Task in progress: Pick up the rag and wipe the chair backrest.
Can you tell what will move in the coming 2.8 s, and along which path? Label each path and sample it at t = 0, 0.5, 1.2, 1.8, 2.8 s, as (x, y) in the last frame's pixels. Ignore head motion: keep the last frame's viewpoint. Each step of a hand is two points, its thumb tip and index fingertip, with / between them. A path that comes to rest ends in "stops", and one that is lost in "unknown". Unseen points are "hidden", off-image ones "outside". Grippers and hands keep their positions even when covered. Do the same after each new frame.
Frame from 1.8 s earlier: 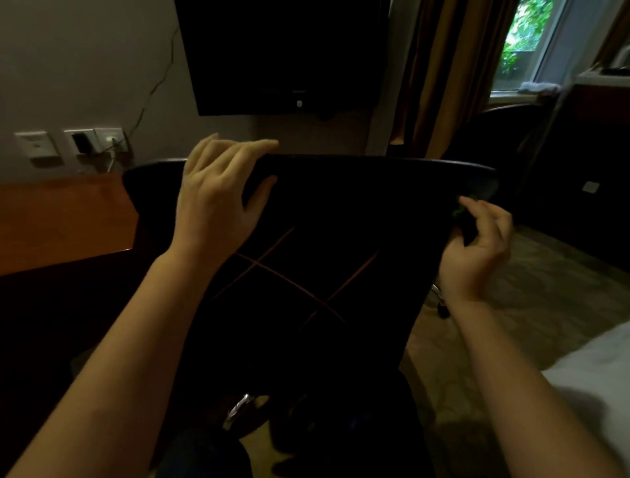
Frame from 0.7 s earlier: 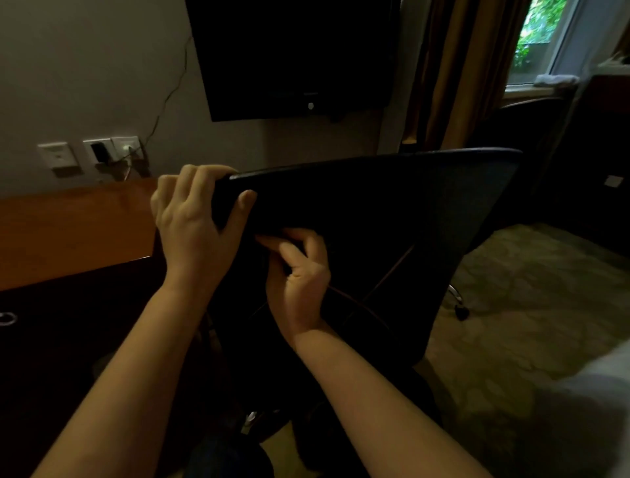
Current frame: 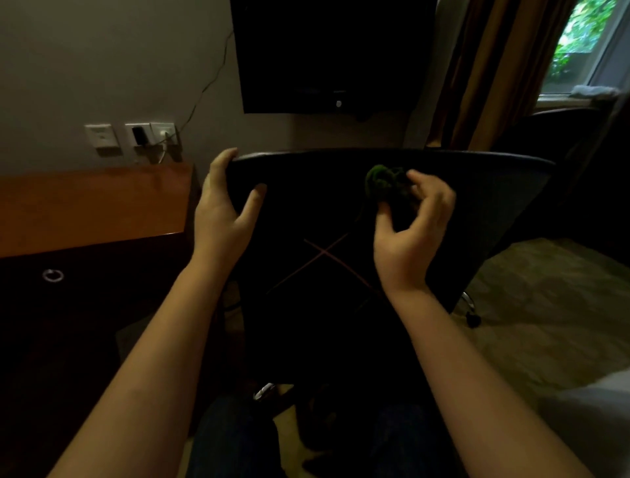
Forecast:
dark green rag: (392, 191) (373, 182) (364, 204) (358, 222) (289, 243)
black office chair: (359, 261) (347, 240) (342, 226) (336, 220) (349, 225)
left hand: (259, 185)/(237, 152) (253, 179)/(261, 181) (254, 183)/(267, 196) (251, 192)/(265, 206) (274, 197)/(271, 193)
right hand: (387, 205)/(407, 178) (369, 197)/(380, 173) (257, 241)/(252, 226) (355, 212)/(354, 198) (278, 248)/(274, 234)

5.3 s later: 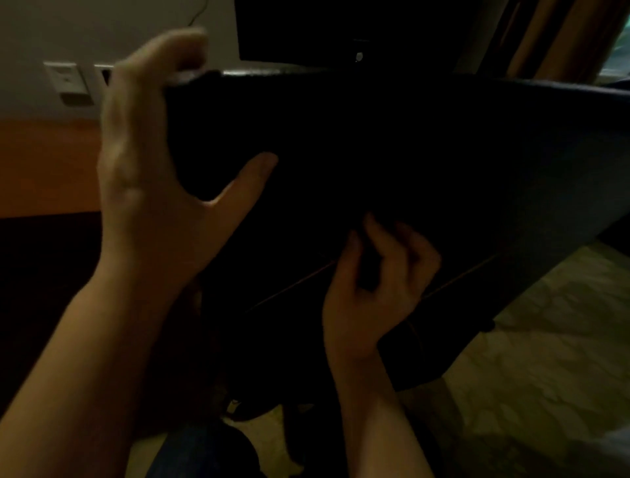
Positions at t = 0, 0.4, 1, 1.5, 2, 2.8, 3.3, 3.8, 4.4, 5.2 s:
dark green rag: hidden (292, 255) (462, 256) (358, 265) (409, 266) (495, 267) (340, 267) (494, 286) (452, 284) (497, 283)
black office chair: hidden hidden (360, 223) (385, 213) (367, 223) (357, 229) (351, 224) (362, 217) (375, 212) (384, 208)

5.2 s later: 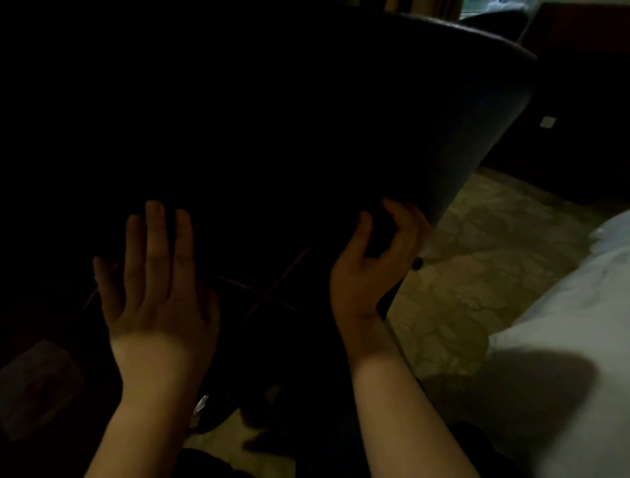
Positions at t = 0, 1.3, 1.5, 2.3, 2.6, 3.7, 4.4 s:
dark green rag: (382, 227) (301, 232) (383, 214) (262, 238) (261, 242) (352, 241) (251, 256)
black office chair: (256, 177) (248, 174) (259, 172) (256, 174) (242, 178) (246, 186) (236, 193)
left hand: (206, 278)/(170, 212) (221, 282)/(184, 208) (225, 280)/(190, 209) (240, 286)/(211, 213) (203, 288)/(196, 225) (198, 299)/(139, 236) (123, 312)/(51, 255)
right hand: (372, 214)/(382, 203) (286, 225)/(284, 212) (367, 197)/(385, 181) (254, 240)/(242, 223) (256, 236)/(240, 223) (336, 233)/(341, 213) (249, 253)/(228, 245)

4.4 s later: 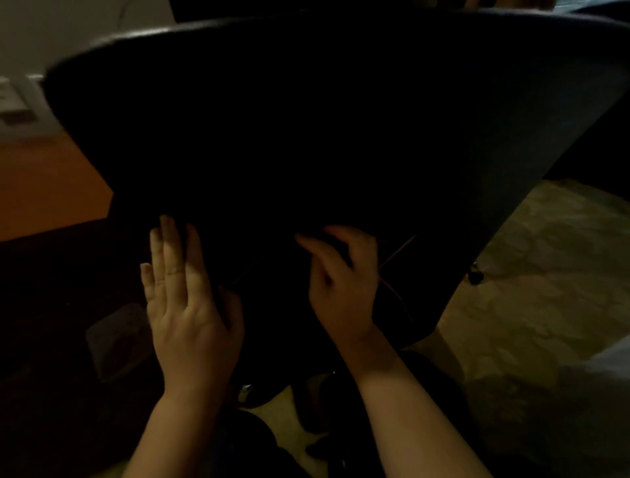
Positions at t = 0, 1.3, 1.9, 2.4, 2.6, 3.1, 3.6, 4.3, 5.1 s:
dark green rag: (327, 244) (232, 287) (392, 236) (274, 216) (263, 290) (267, 312) (222, 170) (255, 306) (352, 226)
black office chair: (320, 187) (320, 192) (350, 191) (382, 197) (378, 199) (373, 199) (381, 201) (373, 206) (374, 186)
left hand: (220, 280)/(179, 226) (202, 282)/(156, 237) (222, 290)/(194, 239) (227, 297)/(226, 250) (213, 289)/(215, 252) (210, 288)/(224, 259) (186, 256)/(197, 225) (234, 299)/(224, 262) (247, 269)/(239, 254)
right hand: (326, 242)/(307, 233) (222, 287)/(215, 271) (381, 227)/(392, 207) (287, 215)/(266, 196) (258, 295)/(247, 284) (257, 313)/(248, 301) (228, 178)/(205, 153) (246, 311)/(250, 298) (344, 209)/(328, 204)

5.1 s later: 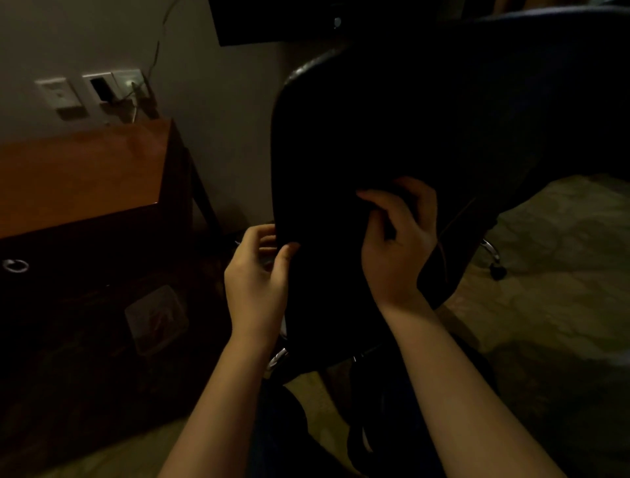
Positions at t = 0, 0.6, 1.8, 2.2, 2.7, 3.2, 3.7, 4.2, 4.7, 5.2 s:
dark green rag: (389, 207) (303, 287) (284, 236) (267, 297) (253, 228) (254, 197) (276, 277) (408, 223) (416, 221) (319, 258)
black office chair: (408, 172) (362, 178) (353, 177) (352, 178) (353, 181) (354, 173) (359, 176) (349, 177) (347, 174) (336, 176)
left hand: (292, 245)/(287, 231) (245, 239)/(239, 230) (232, 240)/(237, 228) (221, 240)/(232, 229) (208, 239)/(234, 228) (200, 218)/(230, 210) (259, 242)/(233, 213) (294, 247)/(275, 234) (300, 243)/(282, 229) (280, 249)/(277, 238)
right hand: (381, 192)/(368, 188) (310, 305)/(291, 293) (279, 242)/(262, 228) (263, 304)/(265, 289) (263, 231)/(247, 217) (252, 195)/(237, 183) (266, 291)/(265, 278) (399, 216)/(401, 199) (400, 213)/(405, 196) (311, 255)/(300, 250)

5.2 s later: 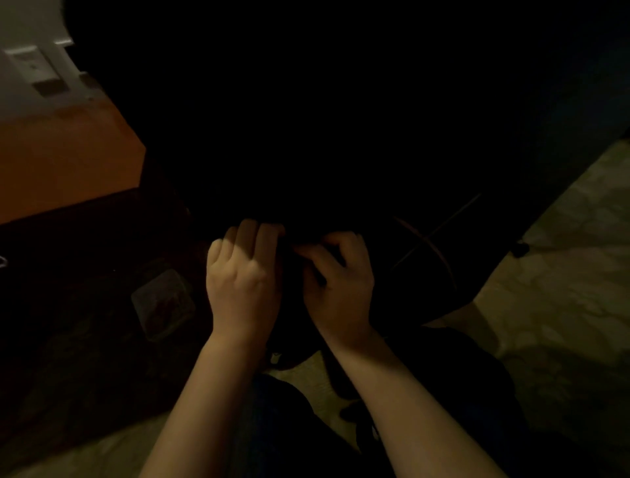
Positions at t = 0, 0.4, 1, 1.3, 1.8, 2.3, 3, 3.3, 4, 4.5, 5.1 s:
dark green rag: (320, 252) (392, 230) (444, 221) (331, 242) (386, 227) (503, 223) (293, 254) (390, 223) (453, 215) (265, 229) (525, 204)
black office chair: (340, 148) (335, 150) (335, 150) (334, 148) (330, 147) (332, 146) (330, 154) (335, 151) (335, 149) (341, 147) (371, 151)
left hand: (273, 241)/(269, 228) (277, 241)/(266, 226) (280, 242)/(264, 229) (269, 245)/(256, 227) (261, 250)/(246, 222) (273, 247)/(251, 228) (254, 257)/(249, 232) (259, 264)/(252, 229) (256, 267)/(249, 233) (244, 269)/(240, 226) (277, 252)/(275, 208)
right hand: (310, 248)/(297, 242) (383, 222)/(376, 211) (425, 213)/(432, 193) (324, 238)/(308, 226) (374, 221)/(367, 206) (480, 217)/(500, 194) (287, 253)/(274, 247) (382, 212)/(374, 202) (434, 206)/(459, 183) (274, 246)/(246, 218) (519, 195)/(554, 169)

